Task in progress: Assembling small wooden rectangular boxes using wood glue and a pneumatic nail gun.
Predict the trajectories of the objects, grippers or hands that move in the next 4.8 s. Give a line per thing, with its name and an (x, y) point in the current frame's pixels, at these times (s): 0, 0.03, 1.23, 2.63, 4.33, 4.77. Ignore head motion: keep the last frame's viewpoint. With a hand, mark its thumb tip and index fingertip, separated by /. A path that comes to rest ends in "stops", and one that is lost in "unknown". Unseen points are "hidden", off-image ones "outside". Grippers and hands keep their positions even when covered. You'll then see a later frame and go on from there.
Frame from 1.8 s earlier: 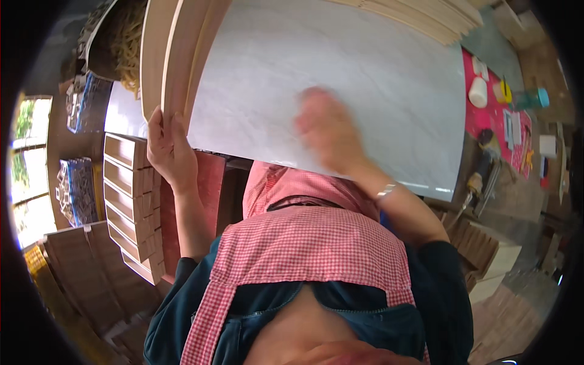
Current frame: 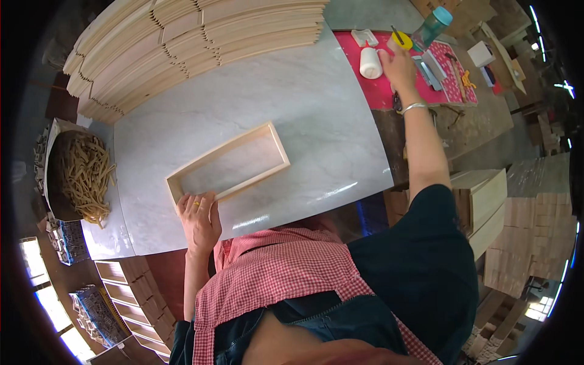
white glue bottle with red nozzle: (370, 62) (370, 62) (214, 175) (199, 155) (318, 131) (329, 166)
left hand: (214, 201)/(213, 193) (214, 202)/(213, 195) (246, 200)/(241, 188) (245, 201)/(243, 199) unknown
right hand: (381, 51)/(392, 45) (374, 53)/(386, 48) (212, 180)/(219, 154) (200, 166)/(196, 138) (316, 140)/(333, 114) (328, 175)/(341, 146)

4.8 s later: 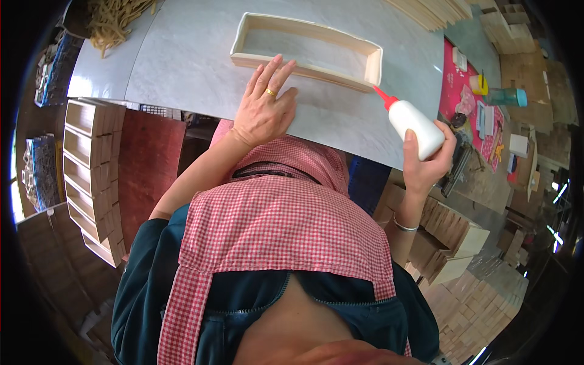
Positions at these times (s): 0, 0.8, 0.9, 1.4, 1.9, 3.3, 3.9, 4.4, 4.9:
white glue bottle with red nozzle: (413, 126) (297, 74) (307, 78) (364, 104) (403, 127) (471, 94) stops
thin flat wooden panel: hidden hidden hidden hidden hidden hidden (472, 240) (472, 249) (370, 93)
left hand: (293, 102)/(293, 95) (301, 106)/(299, 91) (301, 106)/(299, 91) (301, 106)/(297, 91) (297, 105)/(296, 89) (278, 102)/(283, 87) (284, 103)/(287, 86) (285, 101)/(286, 84) (287, 72)/(297, 64)
right hand: (407, 132)/(433, 119) (292, 85)/(320, 57) (303, 89)/(331, 62) (359, 112)/(389, 95) (398, 131)/(425, 123) (474, 112)/(479, 119) (476, 227)/(470, 244) (477, 238)/(471, 254) (379, 132)/(394, 97)

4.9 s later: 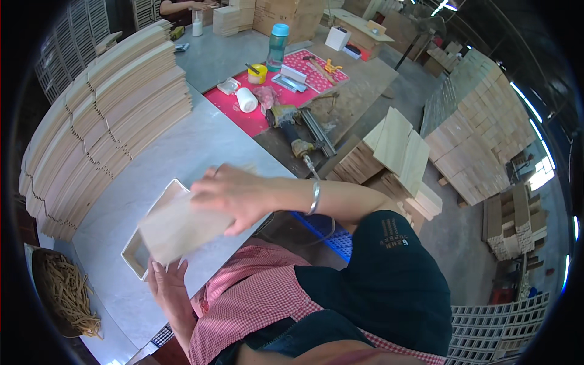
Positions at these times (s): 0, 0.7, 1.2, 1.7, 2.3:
thin flat wooden panel: (193, 217) (157, 245) (175, 185) (188, 190) (164, 194)
left hand: (161, 263)/(161, 252) (133, 297)/(132, 286) (109, 315)/(87, 269) (140, 364)/(113, 320) (104, 281)/(91, 256)
right hand: (228, 219)/(202, 199) (201, 230)/(163, 212) (230, 207)/(207, 164) (241, 211)/(224, 165) (227, 196)/(198, 159)

